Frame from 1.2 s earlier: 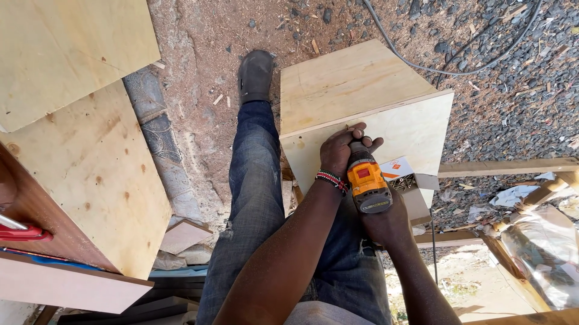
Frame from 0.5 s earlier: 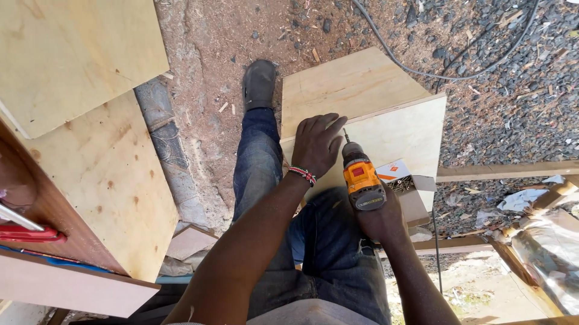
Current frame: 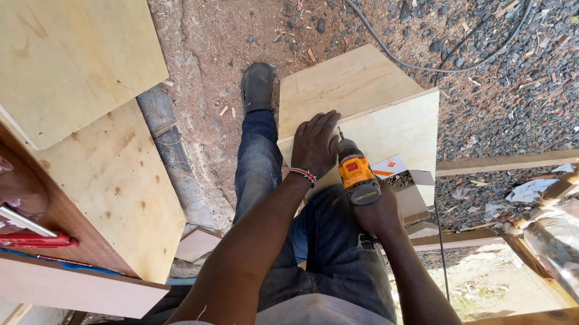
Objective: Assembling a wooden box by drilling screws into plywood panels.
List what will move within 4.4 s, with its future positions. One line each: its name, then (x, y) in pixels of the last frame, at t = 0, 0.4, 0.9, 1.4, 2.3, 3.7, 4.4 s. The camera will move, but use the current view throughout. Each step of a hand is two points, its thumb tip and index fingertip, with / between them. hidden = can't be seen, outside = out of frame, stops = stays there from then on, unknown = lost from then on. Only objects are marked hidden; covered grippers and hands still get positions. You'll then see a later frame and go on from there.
orange cordless drill: (356, 173) (349, 172) (351, 166) (353, 166) (339, 189) (362, 235) (382, 236)
small metal screw: (340, 131) (343, 130) (343, 129) (348, 128) (352, 134) stops
left hand: (337, 136)/(338, 114) (338, 135)/(341, 115) (362, 157)/(363, 139) (366, 160)/(371, 168) (328, 117)/(333, 112) (396, 157)/(396, 153) (380, 143)/(385, 142)
right hand: (351, 192)/(356, 190) (346, 191)/(352, 184) (350, 187)/(353, 182) (351, 181)/(355, 181) (353, 211)/(356, 195) (371, 257)/(366, 226) (373, 249)/(378, 228)

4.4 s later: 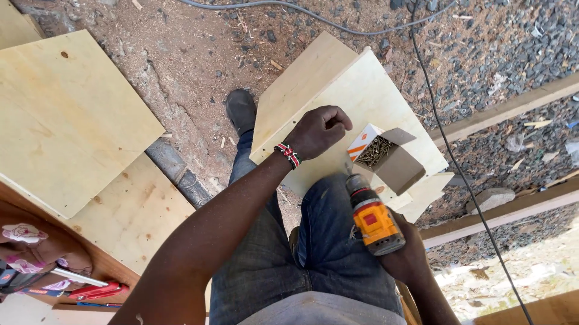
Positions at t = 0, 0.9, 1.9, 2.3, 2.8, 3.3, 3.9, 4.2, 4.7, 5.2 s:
orange cordless drill: (375, 221) (414, 189) (412, 161) (422, 156) (426, 148) (421, 160) (412, 159) (410, 154) (392, 155) (368, 150)
small metal screw: hidden (366, 121) (366, 108) (368, 107) (369, 104) (359, 113) (358, 115) (359, 115) (360, 114) (344, 116)
left hand: (341, 130)/(348, 128) (357, 110)/(362, 111) (369, 108)/(377, 98) (370, 106)/(380, 95) (371, 103)/(382, 93) (368, 115)/(371, 105) (367, 115)/(370, 106) (344, 107)/(369, 112) (396, 148)/(403, 139) (370, 141)/(378, 135)
right hand: (368, 236)/(370, 214) (378, 198)/(374, 185) (366, 194)/(378, 186) (367, 190)/(378, 181) (396, 208)/(408, 196) (401, 206)/(413, 191) (405, 201)/(417, 182) (400, 200)/(412, 180) (380, 193)/(391, 170) (351, 160)/(361, 133)

